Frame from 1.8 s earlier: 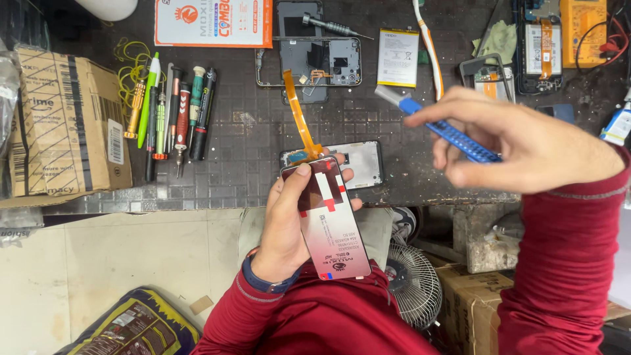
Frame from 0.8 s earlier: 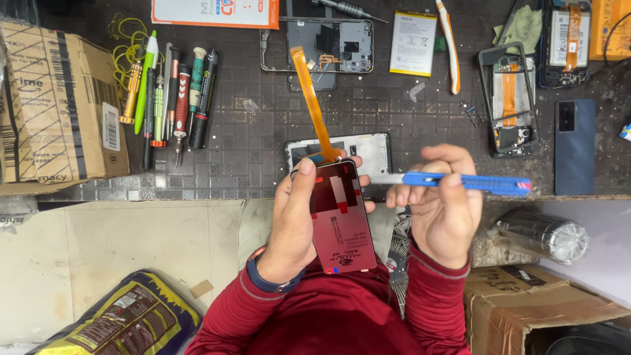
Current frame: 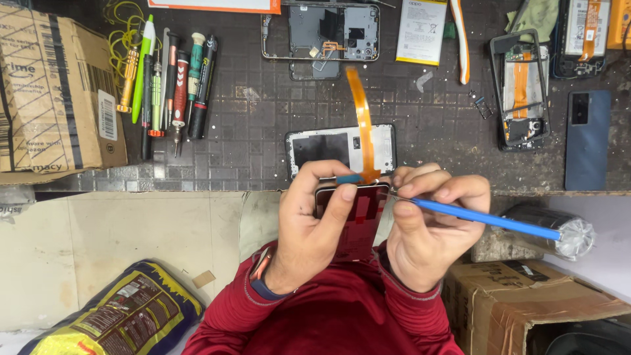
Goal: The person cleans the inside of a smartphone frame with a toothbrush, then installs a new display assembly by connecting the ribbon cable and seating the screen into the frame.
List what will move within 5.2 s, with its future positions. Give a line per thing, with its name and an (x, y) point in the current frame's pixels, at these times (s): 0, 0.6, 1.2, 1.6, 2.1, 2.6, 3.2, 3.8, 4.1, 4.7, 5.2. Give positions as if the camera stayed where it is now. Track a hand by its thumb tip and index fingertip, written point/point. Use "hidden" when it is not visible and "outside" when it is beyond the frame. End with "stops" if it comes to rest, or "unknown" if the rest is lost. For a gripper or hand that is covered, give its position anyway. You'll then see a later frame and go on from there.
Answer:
blue utility knife: (475, 216) (474, 232) (468, 218) (466, 218) (450, 254) (471, 218) (476, 208) (460, 232) (455, 249) (471, 210) (472, 196)
left hand: (350, 189)/(350, 177) (355, 203)/(350, 186) (352, 202)/(349, 190) (351, 200)/(348, 189) (350, 207)/(345, 200) (353, 206)/(350, 195) (354, 202)/(350, 195) (351, 205)/(346, 196) (348, 205)/(344, 197) (352, 203)/(347, 194) (352, 199)/(348, 192)
right hand: (408, 202)/(439, 196) (391, 205)/(423, 203) (390, 204)/(418, 200) (388, 207)/(414, 200) (379, 229)/(413, 223) (391, 205)/(417, 201) (389, 205)/(414, 200) (382, 216)/(417, 211) (374, 224)/(410, 219) (390, 202)/(416, 195) (386, 193)/(412, 192)

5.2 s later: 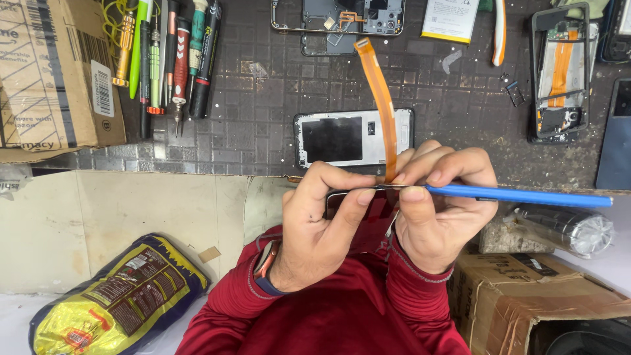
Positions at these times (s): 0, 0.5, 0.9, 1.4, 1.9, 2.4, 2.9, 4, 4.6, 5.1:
replacement display with orange ribbon cable: (373, 213) (373, 213) (373, 212) (372, 212) (373, 210) (374, 211) (374, 212) (381, 198) (422, 133) (375, 105)
blue utility knife: (505, 194) (502, 197) (503, 199) (497, 199) (498, 198) (500, 201) (499, 212) (485, 257) (553, 198) (458, 51)
left hand: (365, 191)/(361, 183) (364, 190)/(360, 183) (365, 190)/(361, 184) (363, 191)/(359, 185) (364, 189)/(360, 183) (365, 186)/(361, 181) (366, 189)/(361, 183) (380, 195)/(369, 184) (417, 139)/(404, 120) (364, 96)/(349, 82)
right hand: (405, 187)/(433, 186) (405, 190)/(432, 186) (404, 189)/(431, 186) (400, 190)/(427, 188) (400, 187)/(429, 187) (402, 187)/(430, 186) (402, 195)/(437, 189) (384, 197)/(410, 184) (443, 147)/(460, 130) (450, 97)/(459, 109)

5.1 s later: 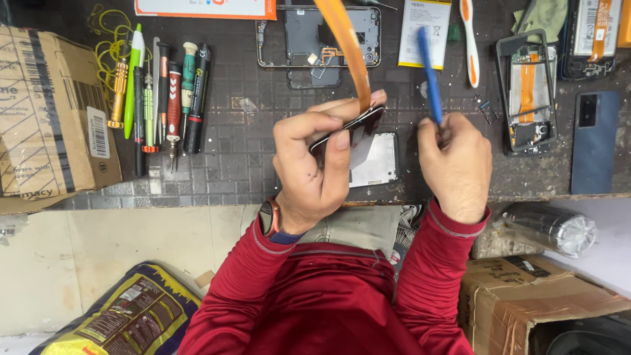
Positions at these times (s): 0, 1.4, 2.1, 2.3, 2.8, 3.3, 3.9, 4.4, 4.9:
replacement display with orange ribbon cable: (357, 140) (356, 152) (354, 154) (358, 150) (365, 150) (366, 152) (367, 151) (363, 137) (358, 150)
blue utility knife: (430, 79) (410, 79) stops
left hand: (346, 133)/(331, 121) (345, 154)/(339, 138) (347, 169)/(346, 136) (352, 160)/(345, 140) (358, 153)/(351, 146) (358, 158)/(351, 148) (360, 158)/(348, 149) (352, 143)/(345, 133) (340, 132)/(334, 122)
right hand: (427, 119)/(437, 129) (366, 143)/(382, 145) (371, 144)/(385, 143) (369, 144)/(384, 146) (373, 147)/(389, 148) (373, 152)/(391, 154) (367, 150)/(386, 150) (363, 149)/(384, 151) (381, 132)/(403, 130)

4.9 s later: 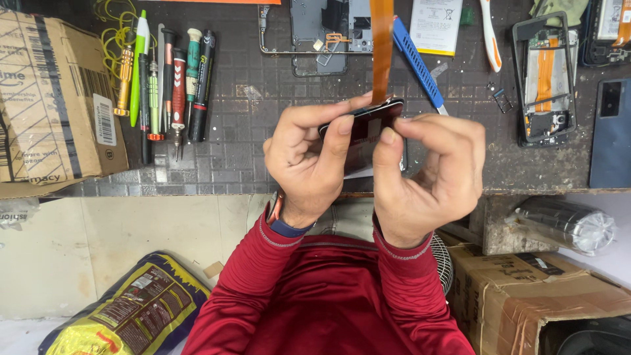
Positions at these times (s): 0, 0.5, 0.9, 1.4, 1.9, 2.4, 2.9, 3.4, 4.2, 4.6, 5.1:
replacement display with orange ribbon cable: (363, 138) (365, 144) (370, 145) (363, 136) (366, 146) (399, 145) (414, 156) (440, 176) (526, 197) (562, 207) (478, 159)
black and silver smartphone frame: (359, 173) (359, 173) (359, 173) (359, 173) (359, 173) (359, 173) (359, 173) (359, 173) (359, 173) (377, 150) (379, 167)
left hand: (344, 120)/(339, 109) (354, 128)/(349, 115) (352, 117)/(348, 107) (323, 99)/(328, 77) (306, 98)/(316, 97) (309, 153)/(305, 114) (330, 165)/(309, 126) (348, 198)/(348, 163) (357, 189)/(343, 119) (356, 179)/(361, 115) (345, 193)/(381, 128)
right hand: (387, 120)/(409, 118) (378, 110)/(398, 98) (392, 105)/(405, 85) (370, 140)/(379, 120) (379, 168)/(390, 138) (462, 152)/(460, 134) (497, 181)/(476, 133) (433, 238)/(478, 128) (522, 258)/(482, 168) (570, 263)/(536, 177) (514, 201)/(469, 124)

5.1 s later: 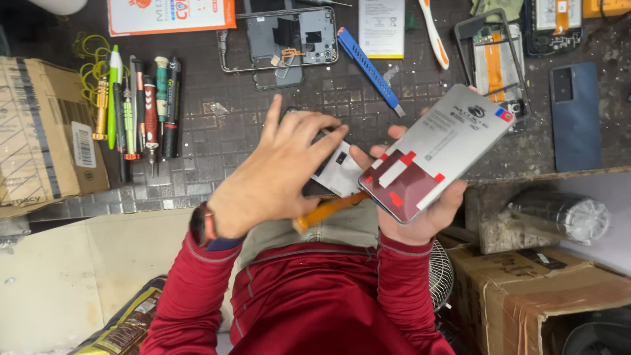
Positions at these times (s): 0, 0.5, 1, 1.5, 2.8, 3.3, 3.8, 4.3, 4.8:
replacement display with orange ribbon cable: (436, 153) (421, 138) (426, 142) (455, 168) (438, 199) (393, 233) (414, 195) (432, 190) (447, 273)
black and silver smartphone frame: (330, 166) (315, 159) (330, 173) (328, 162) (331, 164) (334, 170) (330, 167) (329, 169) (332, 176)
left hand: (316, 197)/(340, 131) (278, 166)/(299, 100) (328, 219)/(339, 131) (338, 211)/(342, 126) (336, 207)/(342, 129) (339, 211)/(354, 143) (335, 204)/(347, 135) (334, 209)/(345, 137) (335, 220)/(356, 159)
right hand: (469, 189)/(427, 122) (460, 160)/(416, 111) (467, 164)/(421, 115) (449, 219)/(414, 149) (419, 252)/(399, 180) (379, 269)/(402, 205) (398, 254)/(395, 165) (418, 246)/(394, 176) (412, 289)/(423, 219)

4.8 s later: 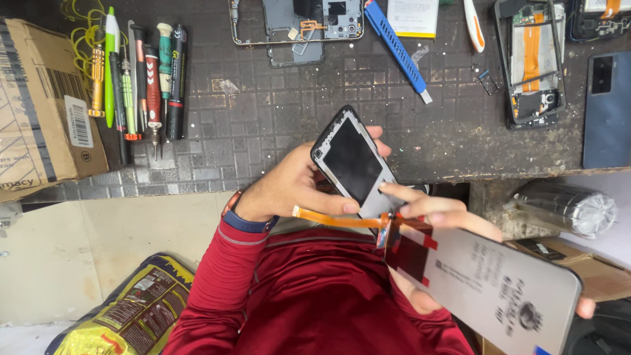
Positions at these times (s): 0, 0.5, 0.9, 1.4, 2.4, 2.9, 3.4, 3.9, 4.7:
replacement display with orange ribbon cable: (478, 278) (512, 275) (526, 225) (539, 211) (487, 190) (466, 170) (530, 214) (537, 209) (356, 173)
black and silver smartphone frame: (356, 168) (353, 157) (333, 161) (329, 156) (337, 157) (337, 160) (337, 156) stops
left hand: (352, 212)/(377, 148) (352, 206)/(367, 153) (325, 198)/(351, 124) (329, 198)/(347, 117) (337, 210)/(353, 130) (342, 215)/(351, 128) (342, 208)/(353, 117) (343, 207)/(352, 115) (342, 219)/(350, 132)
right hand: (441, 293)/(452, 218) (479, 233)/(450, 172) (512, 290)/(468, 196) (528, 263)/(508, 178) (438, 242)/(513, 172) (422, 226)/(487, 152) (489, 246)/(583, 177) (514, 249)/(577, 169) (346, 208)/(378, 135)

